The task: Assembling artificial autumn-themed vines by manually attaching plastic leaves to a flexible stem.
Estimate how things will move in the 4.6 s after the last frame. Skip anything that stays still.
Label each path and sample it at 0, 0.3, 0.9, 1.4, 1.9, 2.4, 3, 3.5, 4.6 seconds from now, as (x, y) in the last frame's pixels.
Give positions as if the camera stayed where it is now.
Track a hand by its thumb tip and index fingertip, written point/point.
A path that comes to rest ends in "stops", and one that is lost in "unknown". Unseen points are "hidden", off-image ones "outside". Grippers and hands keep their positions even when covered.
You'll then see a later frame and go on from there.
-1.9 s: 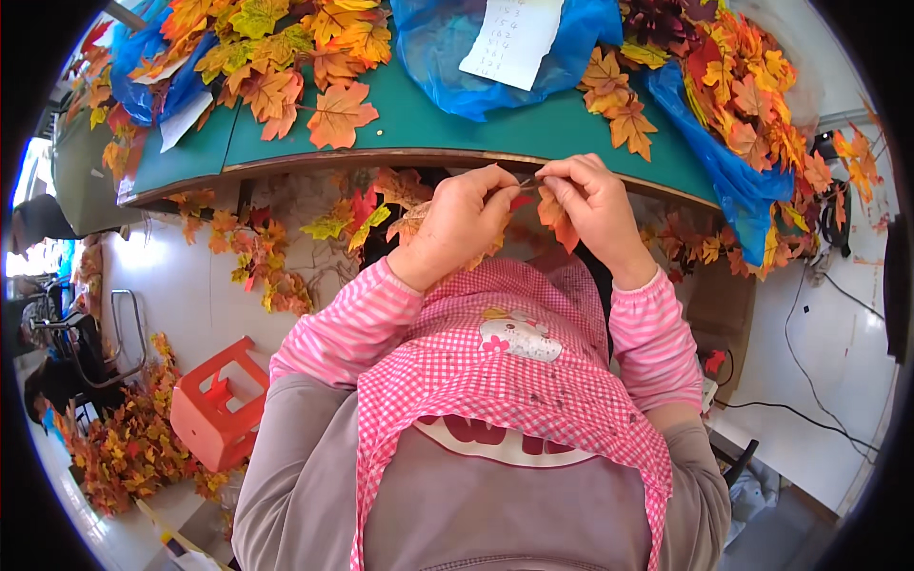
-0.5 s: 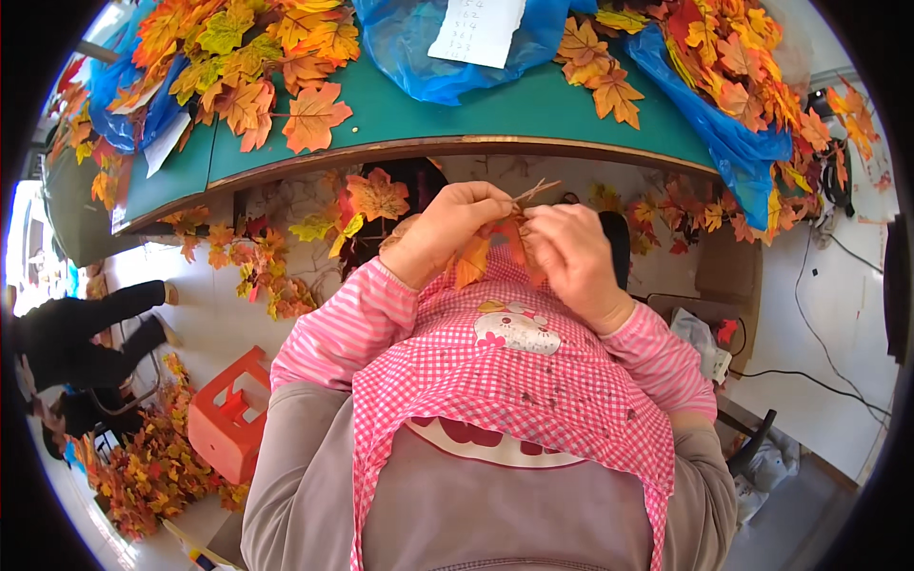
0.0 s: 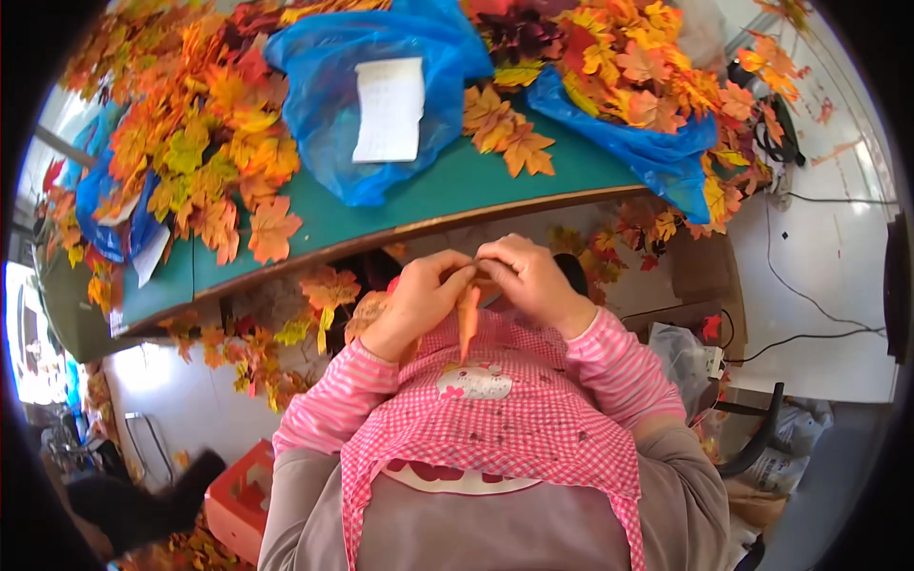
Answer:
artificial autumn leaf vine: (343, 303) (343, 299) (334, 299) (331, 303) (330, 309) stops
yellow maple leaf sprig: hidden hidden (595, 44) (586, 137) (489, 276) (488, 276) (486, 282) (468, 303) (495, 299)
left hand: (468, 271)/(470, 268) (470, 275)/(472, 267) (459, 290)/(461, 284) (449, 268)/(448, 263) (442, 266)/(441, 259) (442, 267)/(442, 259) (445, 267)/(446, 258) (443, 269)/(453, 277) (459, 283)/(461, 269)
right hand: (486, 264)/(480, 256) (498, 267)/(493, 257) (590, 38)/(601, 37) (589, 93)/(589, 94) (472, 252)/(466, 246) (469, 251)/(464, 246) (468, 256)/(461, 249) (456, 277)/(448, 270) (488, 250)/(478, 231)

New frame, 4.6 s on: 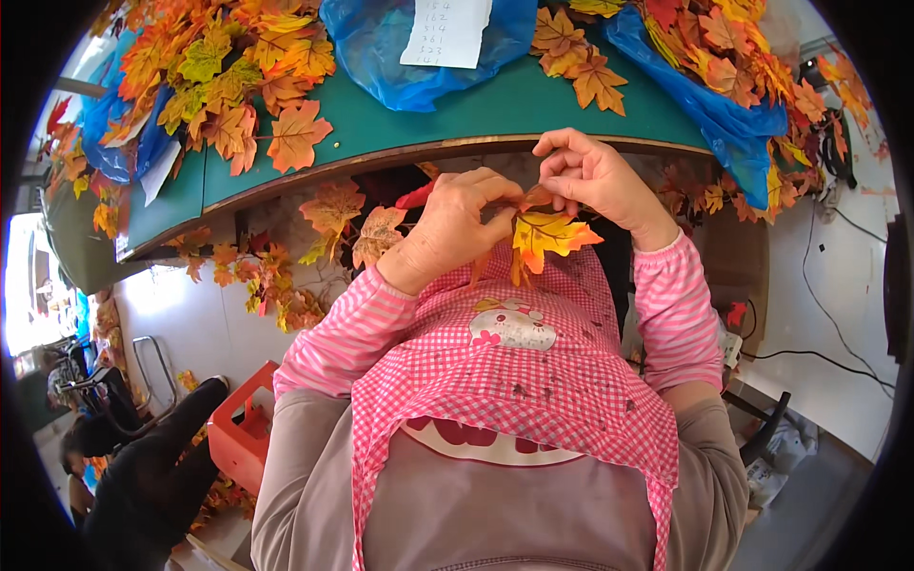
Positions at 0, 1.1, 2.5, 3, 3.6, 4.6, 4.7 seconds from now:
artificial autumn leaf vine: (360, 228) (350, 228) (349, 237) (353, 238) (351, 238) stops
yellow maple leaf sprig: (547, 237) (505, 249) (511, 245) stops
golden-brown maple leaf sprig: (596, 81) (589, 82) (667, 91) (549, 207) (544, 213) (542, 222) (537, 223)
left hand: (509, 213)/(514, 198) (532, 195)/(530, 211) (514, 187)/(511, 185) (510, 179)/(510, 180) (510, 182)/(511, 185) (511, 186)/(510, 184) (510, 191)/(509, 186)
right hand: (548, 181)/(538, 159) (584, 67)/(592, 68) (681, 57)/(676, 50) (543, 175)/(544, 169) (535, 179)/(534, 171) (535, 183)/(532, 173) (530, 185)/(525, 175)

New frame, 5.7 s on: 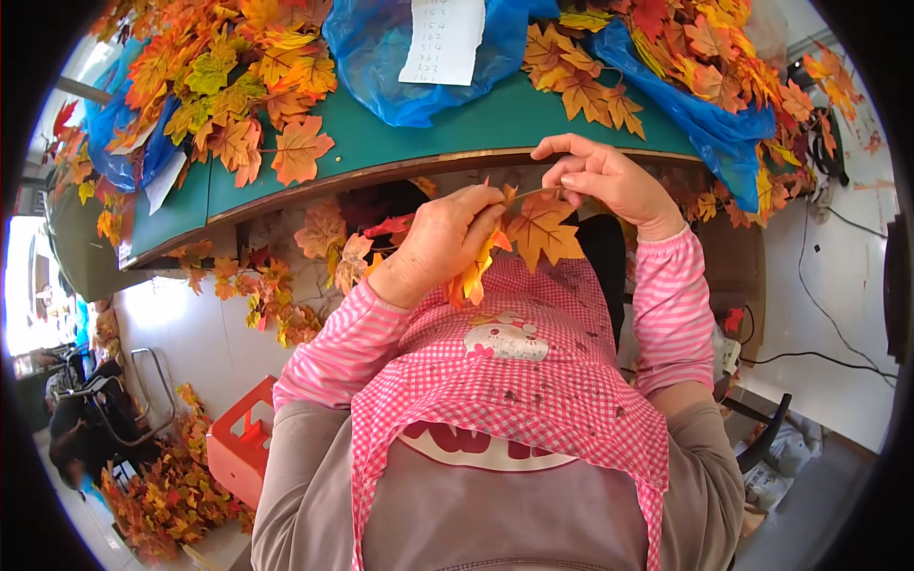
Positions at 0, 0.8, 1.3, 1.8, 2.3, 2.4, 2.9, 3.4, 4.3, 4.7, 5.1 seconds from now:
artificial autumn leaf vine: (347, 257) (343, 240) (363, 235) (362, 250) (349, 266) (351, 261) (353, 264) (351, 264) (348, 261) (341, 271) (348, 263)
yellow maple leaf sprig: (476, 268) (443, 287) (421, 292) (450, 302) (444, 303) (444, 301) (437, 304) (439, 305) (422, 307) (415, 312) hidden
golden-brown maple leaf sprig: (543, 231) (531, 213) (517, 251) (502, 287) (494, 276) (495, 269) (491, 270) (491, 268) (471, 265) (456, 293) hidden
red and burgundy leaf sprig: hidden hidden hidden outside (653, 103) (596, 174) (583, 239) (579, 238) (533, 274) (510, 292) (516, 282)
left hand: (495, 211)/(500, 196) (540, 191)/(539, 191) (484, 230)/(479, 223) (524, 223)/(522, 217) (506, 212)/(506, 206) (510, 206)/(507, 200) (500, 205)/(499, 197) (499, 204)/(500, 198) (496, 198)/(498, 223) (495, 241)/(501, 234) (510, 215)/(513, 211)
right hand: (562, 178)/(535, 157) (566, 173)/(555, 159) (546, 223)/(542, 217) outside (660, 55)/(657, 54) (593, 118)/(594, 116) (539, 181)/(538, 179) (535, 189)/(529, 181) (510, 219)/(506, 203) (529, 202)/(514, 203) (537, 206)/(528, 193)

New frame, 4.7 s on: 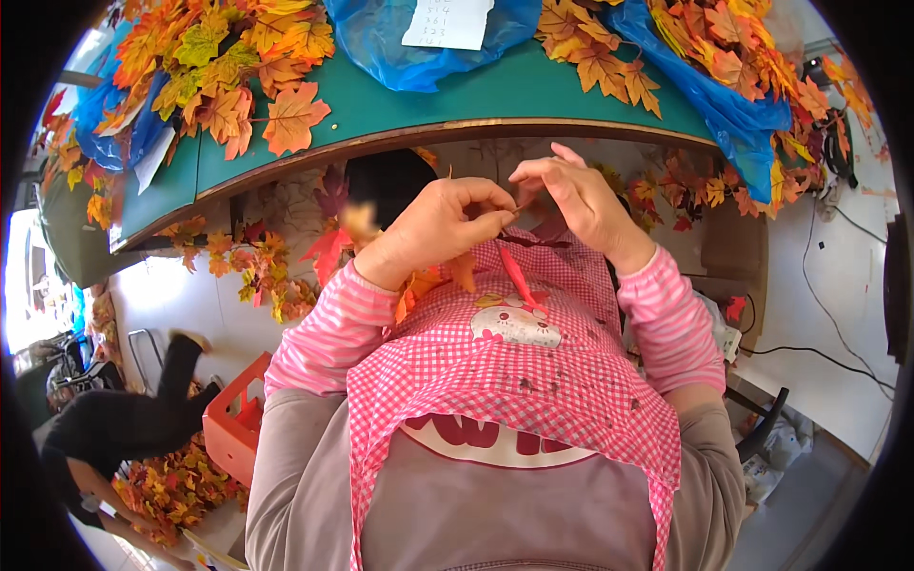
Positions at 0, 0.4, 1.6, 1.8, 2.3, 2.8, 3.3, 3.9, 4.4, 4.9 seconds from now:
artificial autumn leaf vine: (337, 246) (345, 238) (353, 243) (355, 225) (345, 238) (345, 231) (345, 230) (344, 231) (353, 228) (356, 226)
red and burgundy leaf sprig: (517, 271) (524, 261) (533, 267) (541, 252) (533, 254) (534, 254) (516, 245) (501, 264) hidden hidden
salmon-orange maple leaf sprig: hidden hidden (731, 43) (649, 127) (563, 199) (559, 203) (534, 210) (524, 225) (527, 217) (500, 238)
left hand: (503, 216)/(509, 209) (520, 189)/(523, 185) (513, 200)/(513, 193) (514, 182)/(515, 170) (504, 182)/(505, 173) (505, 184)/(504, 178) (492, 175)/(490, 171) (498, 181)/(499, 182) (530, 168)/(534, 156) (519, 163)/(518, 152)
right hand: (542, 177)/(525, 177) (550, 181)/(541, 167) (751, 37)/(755, 41) (643, 80)/(642, 78) (538, 160)/(532, 156) (533, 174)/(525, 163) (512, 177)/(516, 163) (563, 152)/(556, 144) (585, 157)/(575, 149) (556, 183)/(556, 181)

